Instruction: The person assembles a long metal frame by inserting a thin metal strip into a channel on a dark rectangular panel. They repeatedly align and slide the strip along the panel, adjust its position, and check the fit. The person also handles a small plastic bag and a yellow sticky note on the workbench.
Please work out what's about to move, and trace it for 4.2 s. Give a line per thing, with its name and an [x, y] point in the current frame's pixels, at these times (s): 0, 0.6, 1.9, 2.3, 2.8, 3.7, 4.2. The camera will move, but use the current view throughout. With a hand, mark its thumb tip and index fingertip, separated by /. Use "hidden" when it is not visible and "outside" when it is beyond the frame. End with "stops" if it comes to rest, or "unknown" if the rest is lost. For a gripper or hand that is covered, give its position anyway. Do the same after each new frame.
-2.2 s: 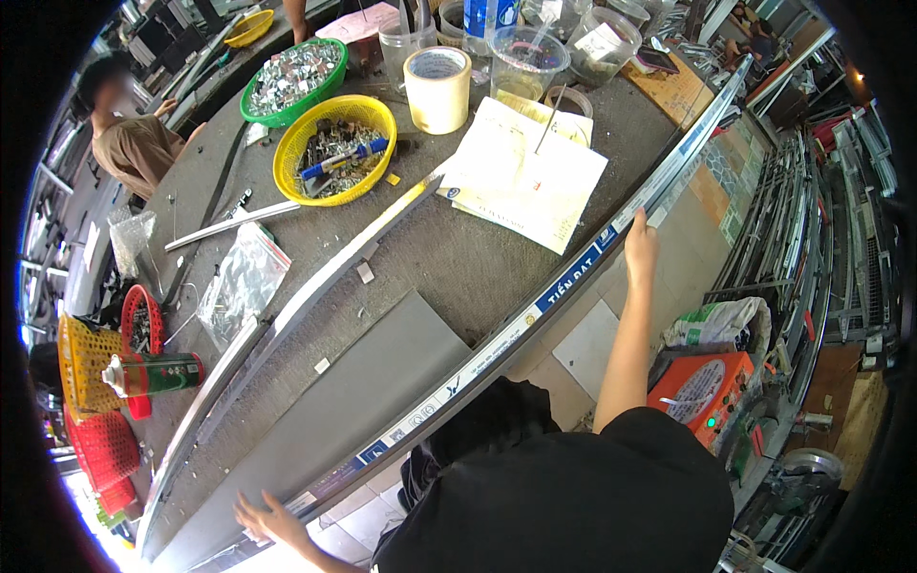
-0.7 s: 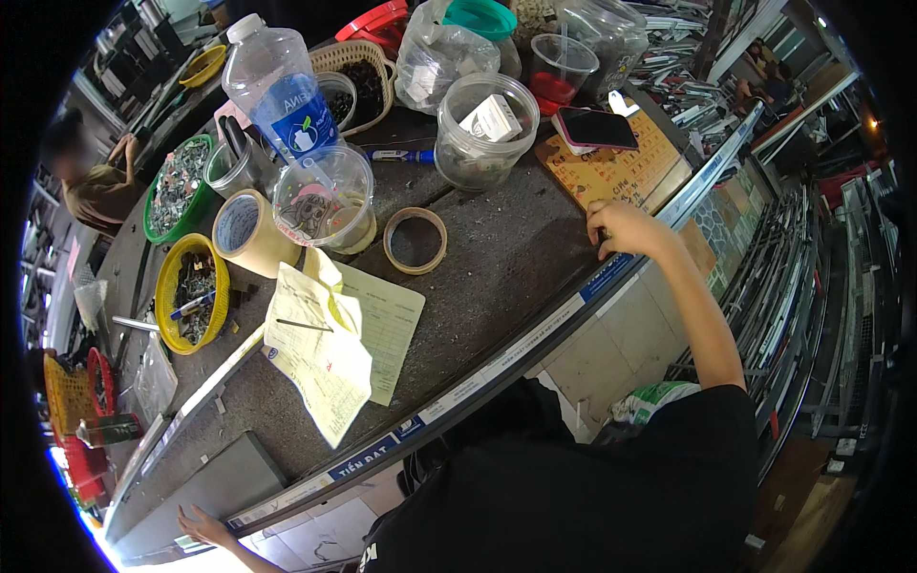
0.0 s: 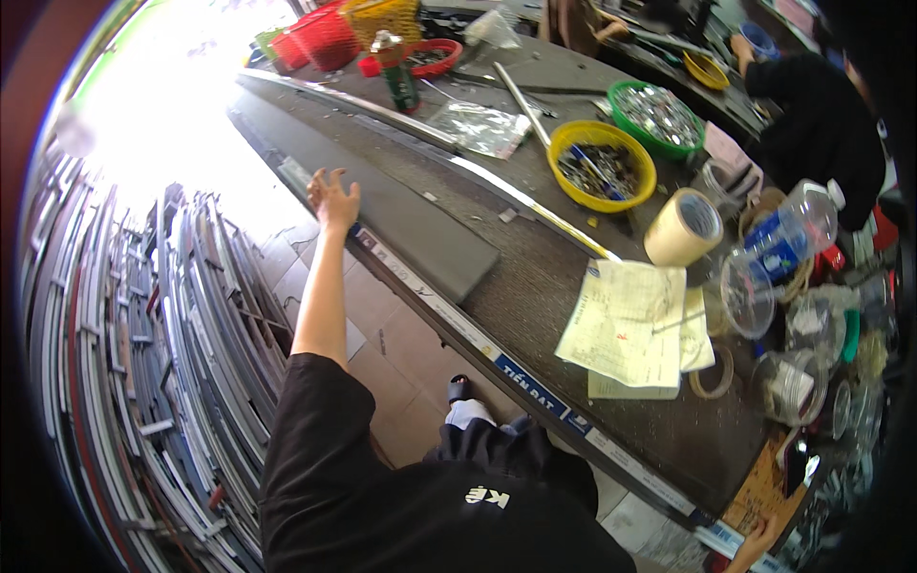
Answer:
left hand: [356, 187]/[342, 170] [361, 189]/[344, 174] [328, 195]/[311, 189] stops
right hand: [763, 522]/[762, 520] [772, 514]/[775, 512] [762, 525]/[765, 526] [769, 530]/[770, 528] [773, 520]/[774, 523] [787, 466]/[788, 468] [791, 445]/[792, 448]

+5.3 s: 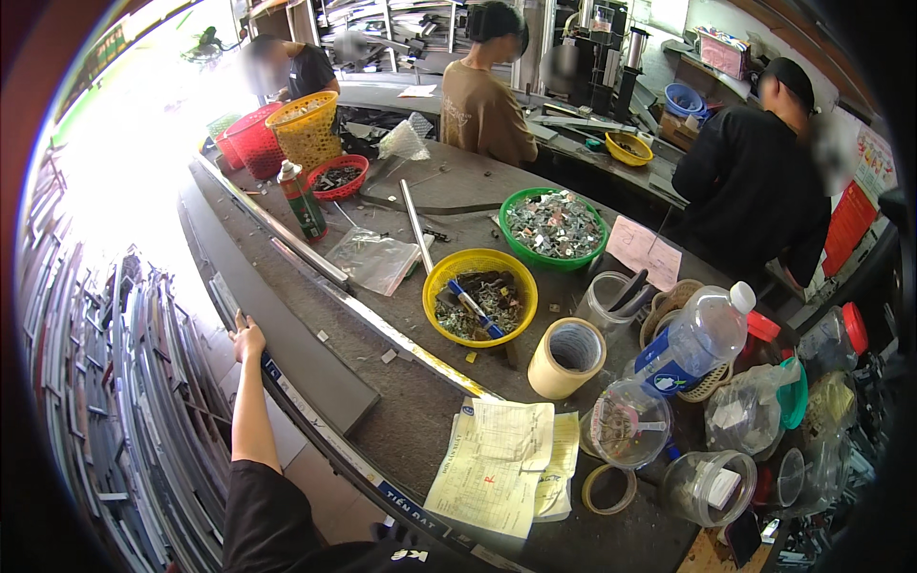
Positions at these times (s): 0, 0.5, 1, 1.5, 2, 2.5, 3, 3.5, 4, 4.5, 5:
left hand: [247, 317]/[234, 308] [247, 320]/[234, 310] [249, 313]/[234, 306] [302, 350]/[276, 326] [431, 433]/[434, 420] [432, 438]/[440, 430] [317, 352]/[306, 321] [393, 433]/[394, 424] [393, 422]/[392, 421] [393, 433]/[393, 428] [391, 430]/[393, 426]
right hand: [740, 549]/[741, 552] outside outside [623, 541]/[626, 519] [416, 447]/[409, 445] [422, 434]/[430, 432] outside [564, 549]/[565, 544] [568, 494]/[570, 508] [563, 495]/[567, 504] [560, 495]/[562, 502]

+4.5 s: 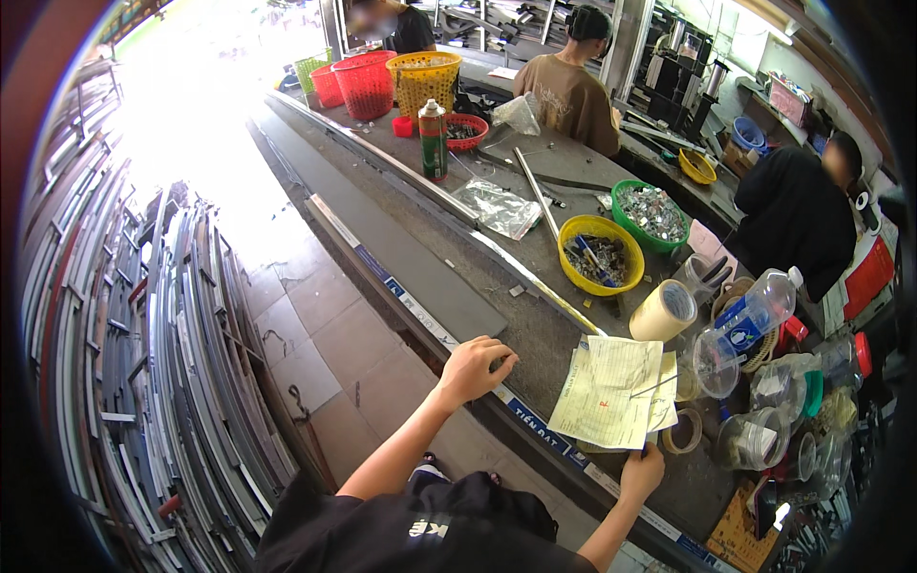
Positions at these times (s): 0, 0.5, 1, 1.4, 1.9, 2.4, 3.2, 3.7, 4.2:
left hand: [514, 360]/[511, 357] [512, 358]/[511, 355] [510, 356]/[510, 356] [513, 357]/[509, 354] [512, 357]/[508, 356] [512, 366]/[511, 362] [428, 343]/[417, 320] [317, 442]/[313, 442] [333, 314]/[328, 304]
right hand: [637, 441]/[637, 452] [635, 440]/[633, 449] [632, 438]/[635, 441] [632, 439]/[635, 441] [631, 438]/[633, 440] [596, 460]/[602, 460] [448, 352]/[461, 338] [386, 306]/[398, 275] [339, 251]/[348, 221]

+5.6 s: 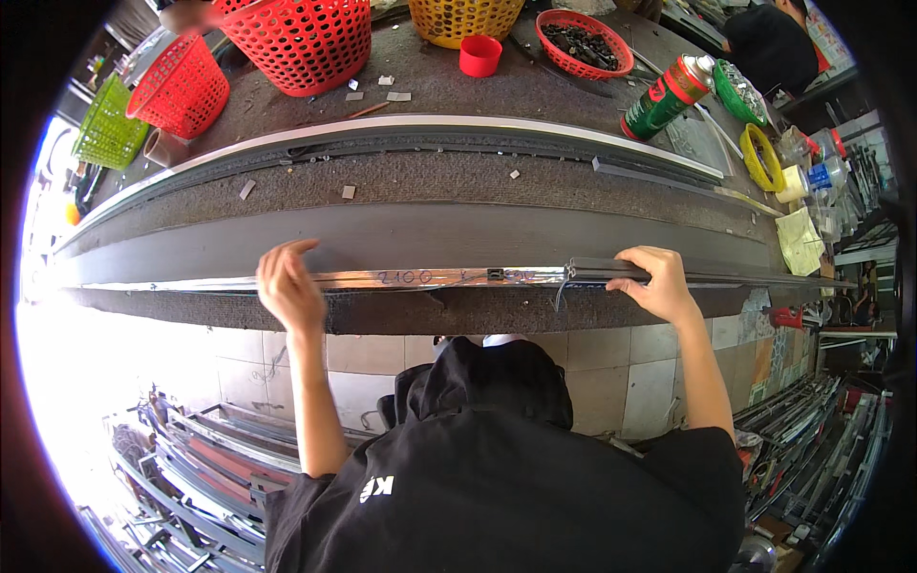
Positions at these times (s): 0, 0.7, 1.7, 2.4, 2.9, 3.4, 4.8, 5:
long aluminum channel with blue and white labels: [745, 281] [725, 288] [695, 283] [746, 295] stops
thin shiny metal strip: [294, 282] [262, 284] [151, 293] stops
left hand: [291, 246]/[314, 240] [272, 261]/[305, 276] unknown
right hand: [606, 287]/[621, 260] [494, 295]/[512, 266] [390, 305]/[385, 279] [328, 295]/[325, 254] unknown

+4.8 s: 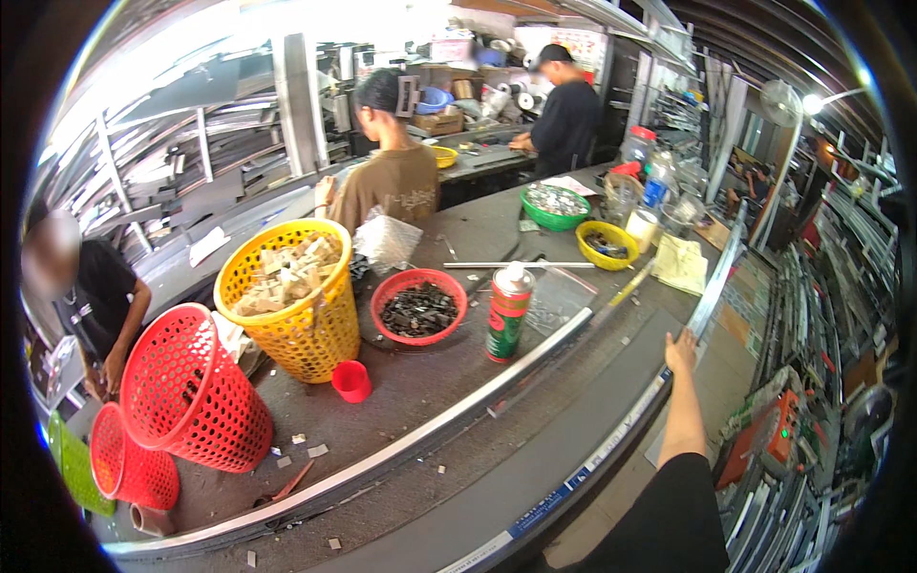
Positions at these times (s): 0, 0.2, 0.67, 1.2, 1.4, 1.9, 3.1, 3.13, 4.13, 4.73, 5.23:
long aluminum channel with blue and white labels: [669, 371] [669, 371] [669, 371] [669, 371] [669, 371] [534, 527] outside outside outside outside outside
right hand: [667, 335]/[688, 328] [671, 334]/[689, 326] [674, 330]/[690, 325] [668, 322]/[682, 320] [624, 350]/[633, 333] outside/[430, 568] outside/[408, 569] outside/[409, 569] outside outside outside

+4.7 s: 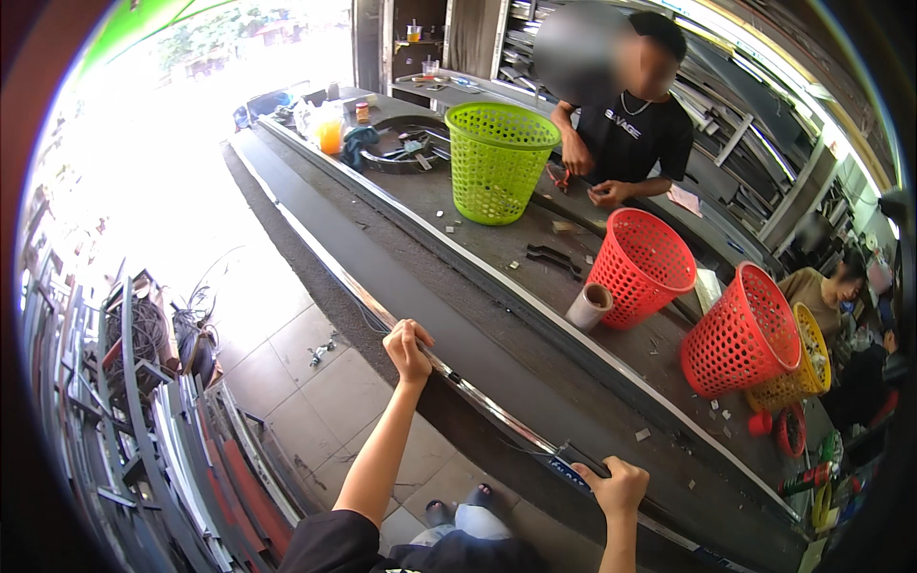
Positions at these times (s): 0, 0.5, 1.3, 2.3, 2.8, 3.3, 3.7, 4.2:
left hand: [404, 322]/[425, 345] [409, 330]/[424, 350] [554, 445]/[566, 427] [558, 447]/[570, 428] [558, 446]/[569, 427] [558, 444]/[567, 428] [561, 446]/[568, 430] [568, 441]/[568, 436]
right hand: [572, 466]/[607, 475] [578, 450]/[597, 463] [596, 429]/[602, 460] [603, 430]/[607, 455] unknown

